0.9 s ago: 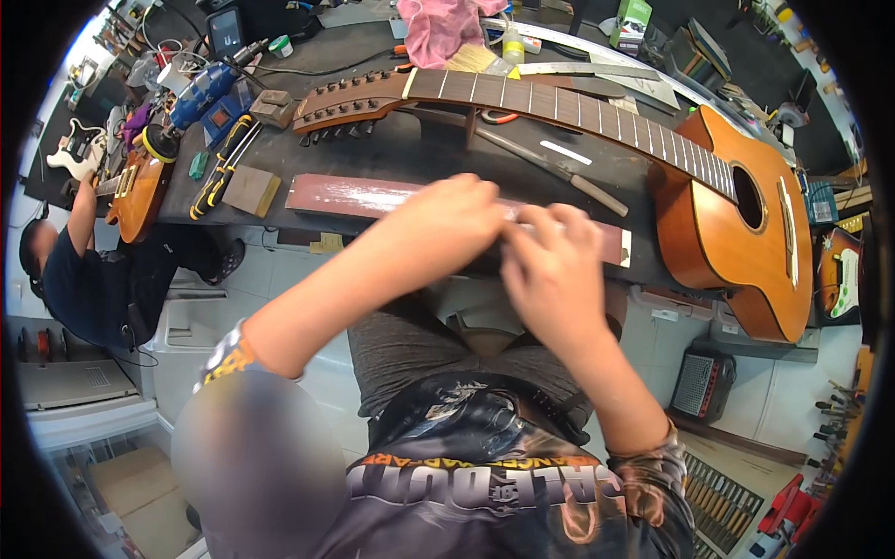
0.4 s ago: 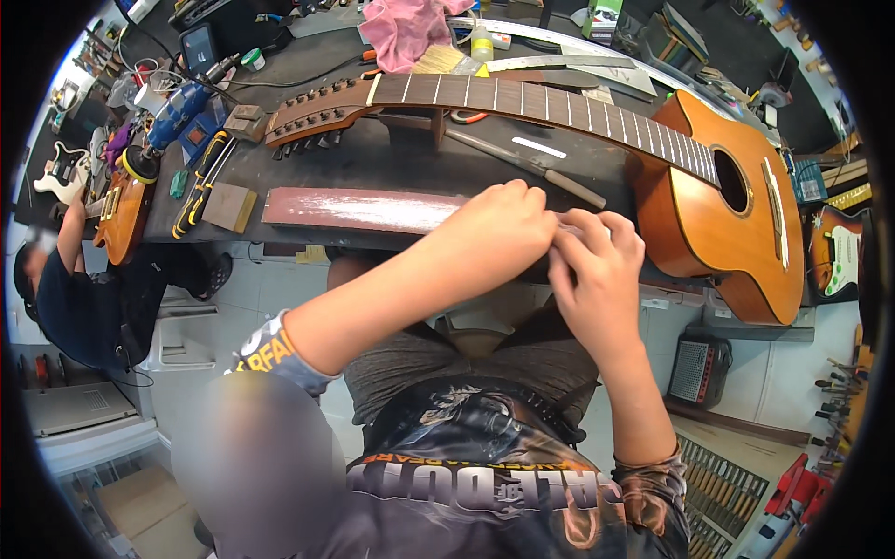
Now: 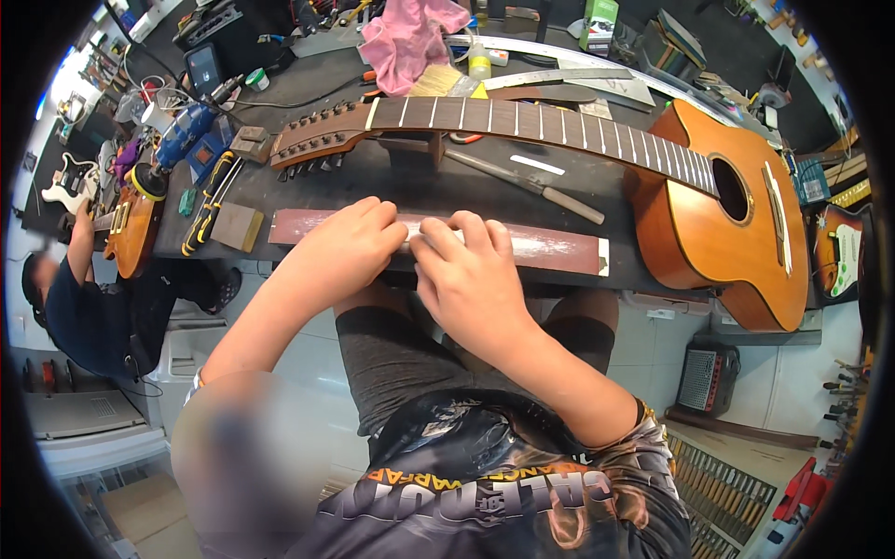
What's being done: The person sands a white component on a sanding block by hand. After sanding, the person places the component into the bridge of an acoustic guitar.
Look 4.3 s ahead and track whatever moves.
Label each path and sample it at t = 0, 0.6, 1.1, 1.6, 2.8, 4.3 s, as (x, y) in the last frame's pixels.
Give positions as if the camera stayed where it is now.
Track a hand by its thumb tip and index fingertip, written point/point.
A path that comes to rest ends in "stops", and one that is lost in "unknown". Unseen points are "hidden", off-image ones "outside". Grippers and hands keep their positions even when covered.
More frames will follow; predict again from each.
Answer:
thin white guitar saddle: (413, 229) (399, 220) (414, 250) (433, 287) (556, 282) (770, 225)
left hand: (387, 254)/(390, 244) (381, 247)/(394, 230) (466, 254)/(471, 241) (419, 294)/(421, 281) (480, 318)/(482, 309) (579, 371)/(576, 355)
right hand: (431, 272)/(429, 245) (419, 268)/(416, 235) (503, 278)/(498, 246) (425, 300)/(433, 279) (565, 276)/(559, 283) (769, 235)/(773, 225)

